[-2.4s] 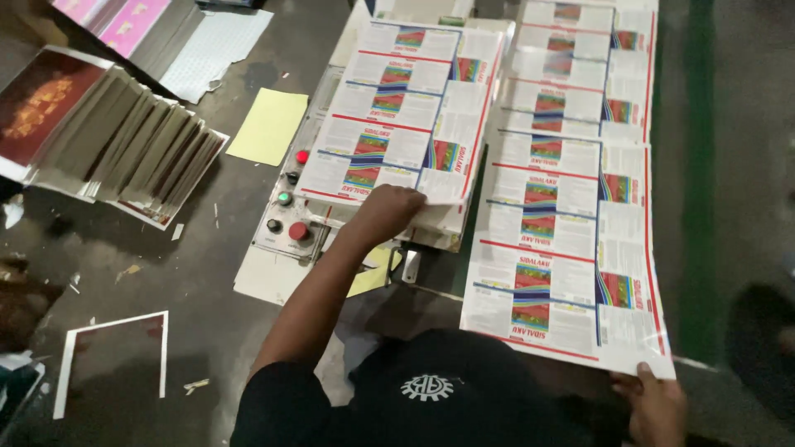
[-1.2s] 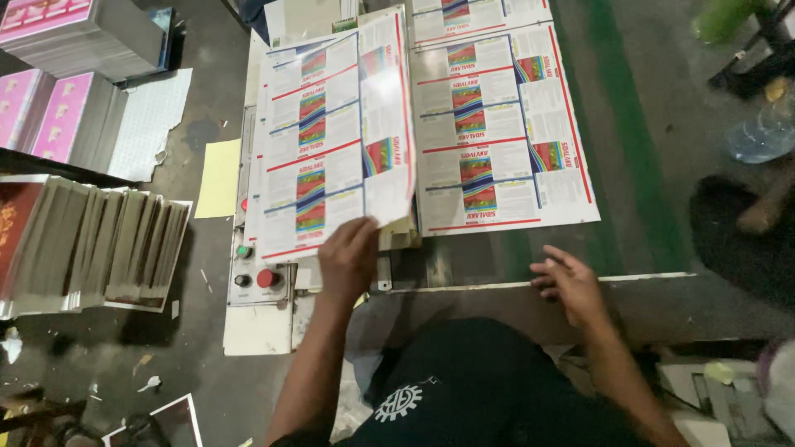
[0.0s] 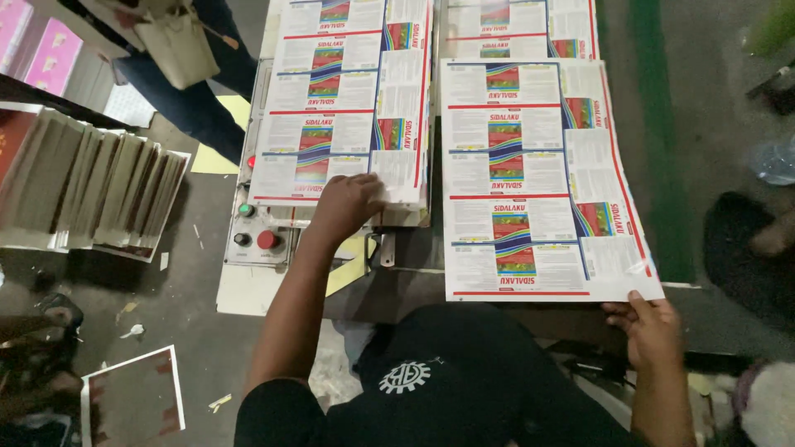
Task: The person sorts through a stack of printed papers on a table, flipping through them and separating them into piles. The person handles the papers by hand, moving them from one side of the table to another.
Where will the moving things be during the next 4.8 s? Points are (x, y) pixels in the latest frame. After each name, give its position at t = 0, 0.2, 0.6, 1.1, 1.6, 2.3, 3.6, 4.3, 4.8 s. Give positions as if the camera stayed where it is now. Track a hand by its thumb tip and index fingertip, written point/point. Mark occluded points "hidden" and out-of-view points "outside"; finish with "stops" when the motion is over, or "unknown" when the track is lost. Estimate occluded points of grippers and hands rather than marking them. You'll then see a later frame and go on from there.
printed label sheet: (537, 180) (548, 184) (547, 168) (530, 114) (530, 114) (530, 114) (530, 114) hidden hidden
printed label sheet: (345, 97) (345, 93) (346, 111) (349, 109) (403, 159) (528, 186) (514, 145) hidden hidden
printed label sheet: hidden hidden hidden hidden (299, 91) (299, 91) (342, 111) (455, 164) (510, 187)
left hand: (383, 208)/(376, 192) (370, 183)/(372, 182) (376, 212)/(379, 210) (355, 195)/(353, 188) (481, 278)/(477, 262) (373, 226)/(368, 202) (384, 208)/(384, 194) (400, 221)/(395, 219) (337, 211)/(338, 209)
right hand: (632, 293)/(627, 284) (633, 306)/(628, 302) (604, 300)/(599, 298) (599, 268)/(604, 256) (502, 258)/(495, 244) (639, 296)/(639, 280) (591, 276)/(600, 259) (590, 260)/(588, 248) (615, 297)/(613, 288)

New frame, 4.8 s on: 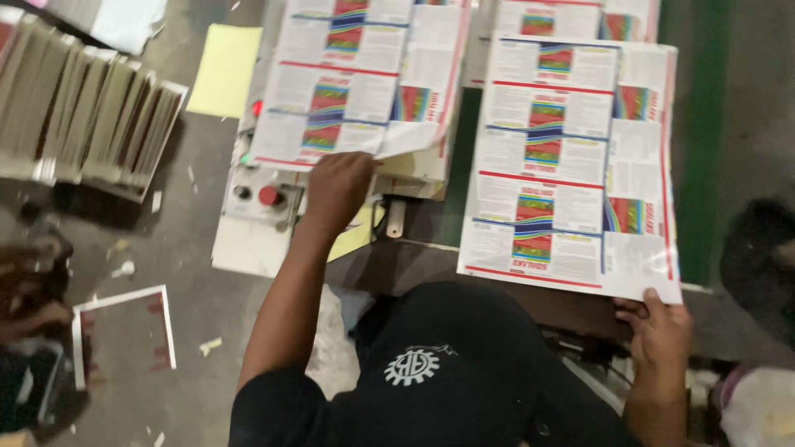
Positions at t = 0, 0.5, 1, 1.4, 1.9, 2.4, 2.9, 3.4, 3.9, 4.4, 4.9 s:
printed label sheet: (569, 164) (593, 170) (609, 128) (714, 77) (714, 77) (714, 77) (714, 77) hidden hidden hidden hidden
printed label sheet: (358, 65) (397, 65) (411, 68) (465, 115) (530, 155) (612, 179) (613, 173) (621, 133) (726, 72) stops
printed label sheet: hidden hidden hidden (395, 52) (395, 52) (395, 52) (409, 54) (403, 61) (457, 97) (527, 130) (624, 173)
printed label sheet: hidden hidden hidden hidden hidden hidden hidden hidden (323, 78) (376, 119) (413, 88)
left hand: (369, 170)/(371, 167) (395, 162)/(390, 161) (392, 167)/(390, 161) (487, 232)/(490, 222) (431, 185)/(434, 175) (401, 171)/(400, 157) (405, 145)/(394, 150) (393, 155)/(393, 151) (471, 219)/(478, 204) (462, 223)/(461, 206) (385, 205)/(401, 182)
right hand: (648, 292)/(647, 282) (642, 301)/(634, 295) (633, 258)/(628, 247) (542, 248)/(538, 229) (603, 260)/(596, 254) (654, 297)/(648, 291) (645, 297)/(638, 293) (617, 252)/(612, 248) (548, 249)/(545, 229) (599, 241)/(594, 232) (664, 297)/(666, 284)

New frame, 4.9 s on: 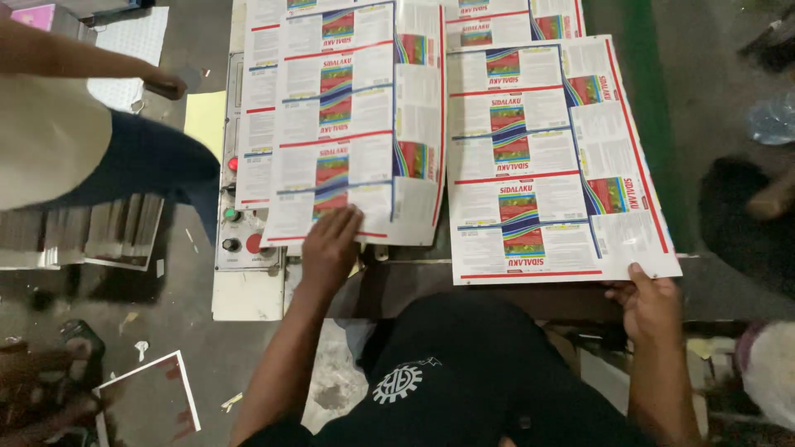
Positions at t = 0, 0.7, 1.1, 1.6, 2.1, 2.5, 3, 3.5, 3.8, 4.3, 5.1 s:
printed label sheet: (547, 161) (520, 152) (500, 21) (500, 21) (500, 21) (500, 21) (500, 21) hidden hidden hidden hidden
printed label sheet: (354, 124) (349, 113) (346, 115) (419, 145) (506, 154) (536, 163) (529, 164) (522, 130) (522, 85) stops
printed label sheet: (258, 99) (258, 99) (258, 99) (258, 99) (258, 99) (258, 99) (326, 99) (329, 96) (320, 84) (377, 118) (537, 156)
left hand: (347, 237)/(357, 212) (338, 197)/(338, 177) (340, 213)/(347, 190) (454, 253)/(459, 227) (387, 198)/(361, 162) (375, 196)/(363, 171) (360, 194)/(358, 180) (329, 162)/(323, 161) (285, 147)/(283, 147) (437, 225)/(441, 209) (367, 204)/(365, 179)
right hand: (632, 266)/(631, 254) (589, 261)/(584, 252) (575, 227)/(575, 212) (518, 220)/(510, 213) (607, 250)/(609, 239) (629, 265)/(626, 257) (616, 264)/(615, 256) (596, 233)/(593, 223) (565, 243)/(567, 225) (465, 235)/(457, 210) (621, 260)/(613, 256)

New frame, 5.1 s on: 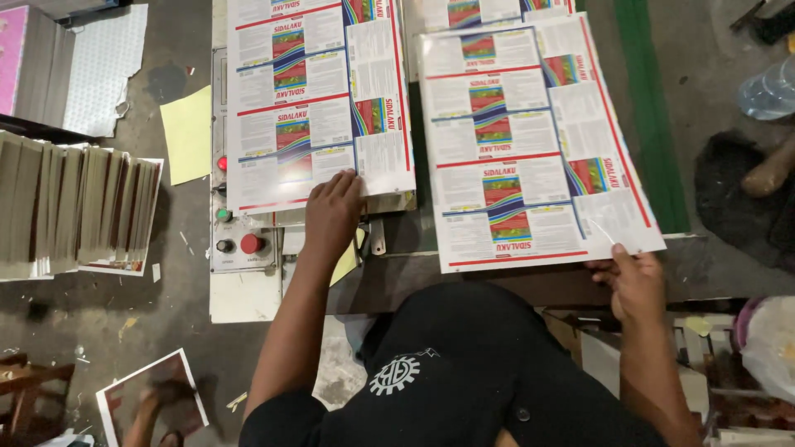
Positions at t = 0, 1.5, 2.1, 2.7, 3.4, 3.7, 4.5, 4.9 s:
printed label sheet: (528, 147) (490, 21) (490, 21) (490, 21) hidden hidden hidden hidden
printed label sheet: (317, 102) (406, 138) (524, 155) (527, 155) (524, 99) (524, 99) hidden hidden
printed label sheet: hidden (269, 109) (269, 109) (310, 100) (306, 97) (361, 131) (503, 150) (527, 156)
printed label sheet: hidden hidden hidden hidden hidden (252, 121) (252, 121) (311, 95)
left hand: (360, 202)/(356, 178) (445, 235)/(440, 215) (364, 198)/(354, 171) (333, 157)/(323, 159) (318, 172)/(318, 165) (442, 227)/(443, 214) (360, 204)/(350, 175) (333, 164)/(330, 165)
right hand: (617, 246)/(609, 243) (514, 222)/(506, 217) (614, 246)/(609, 238) (607, 259)/(600, 255) (578, 234)/(582, 218) (496, 239)/(490, 218) (610, 241)/(603, 236) (623, 256)/(617, 256)

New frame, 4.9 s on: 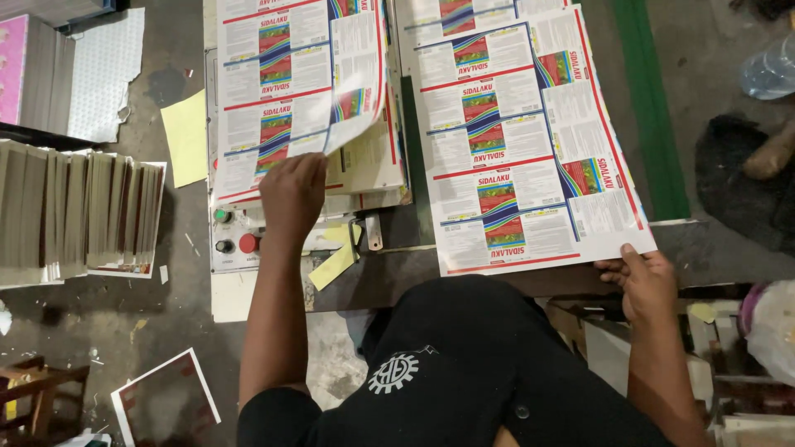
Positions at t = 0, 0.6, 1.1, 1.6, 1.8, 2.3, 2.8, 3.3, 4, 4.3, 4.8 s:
printed label sheet: (522, 147) (500, 141) (489, 80) (453, 37) (453, 37) (453, 37) hidden hidden hidden hidden hidden
printed label sheet: (301, 93) (312, 113) (299, 104) (349, 138) (399, 146) (509, 141) (512, 146) (500, 107) (508, 37) stops
printed label sheet: hidden hidden hidden (188, 119) (188, 119) (188, 119) (300, 96) (302, 101) (369, 148) (438, 148) (523, 145)
printed label sheet: hidden hidden hidden hidden hidden hidden hidden hidden (244, 103) (244, 103) (287, 95)
left hand: (326, 162)/(323, 163) (354, 190)/(351, 191) (346, 198)/(346, 192) (464, 235)/(454, 225) (418, 213)/(416, 207) (354, 194)/(342, 165) (325, 159)/(321, 159) (324, 172)/(324, 169) (468, 251)/(462, 235) (384, 199)/(382, 190) (346, 182)/(345, 176)
right hand: (626, 246)/(620, 245) (597, 241)/(591, 236) (582, 179)/(576, 171) (488, 211)/(480, 204) (532, 209)/(527, 204) (618, 236)/(613, 227) (619, 249)/(613, 241) (581, 201)/(577, 193) (484, 226)/(476, 226) (558, 222)/(552, 217) (623, 241)/(618, 236)

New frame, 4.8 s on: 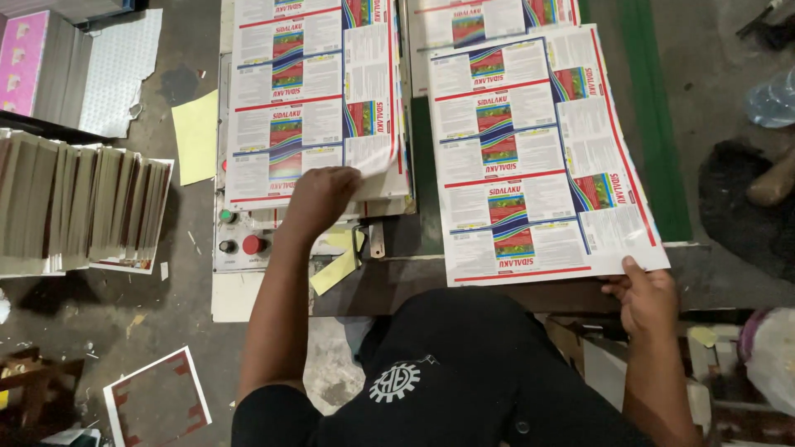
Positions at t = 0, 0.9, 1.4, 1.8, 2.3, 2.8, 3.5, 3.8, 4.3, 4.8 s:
printed label sheet: (534, 159) (509, 132) (527, 73) (527, 73) (527, 73) hidden hidden hidden hidden hidden
printed label sheet: (313, 99) (316, 102) (346, 118) (408, 143) (519, 144) (524, 152) (523, 99) stops
printed label sheet: hidden hidden (259, 115) (259, 115) (259, 115) (324, 104) (331, 115) (372, 132) (445, 149) (528, 152)
left hand: (356, 187)/(355, 180) (332, 169)/(330, 168) (415, 212)/(412, 207) (449, 233)/(442, 227) (365, 210)/(357, 178) (342, 172)/(338, 173) (360, 189)/(357, 187) (438, 226)/(435, 218) (402, 201)/(401, 196) (367, 196)/(361, 176)
right hand: (626, 259)/(621, 253) (584, 220)/(580, 213) (520, 232)/(515, 217) (518, 227)/(510, 221) (619, 243)/(615, 235) (623, 263)/(616, 258) (593, 223)/(593, 212) (518, 233)/(513, 216) (558, 227)/(548, 224) (624, 251)/(617, 245)

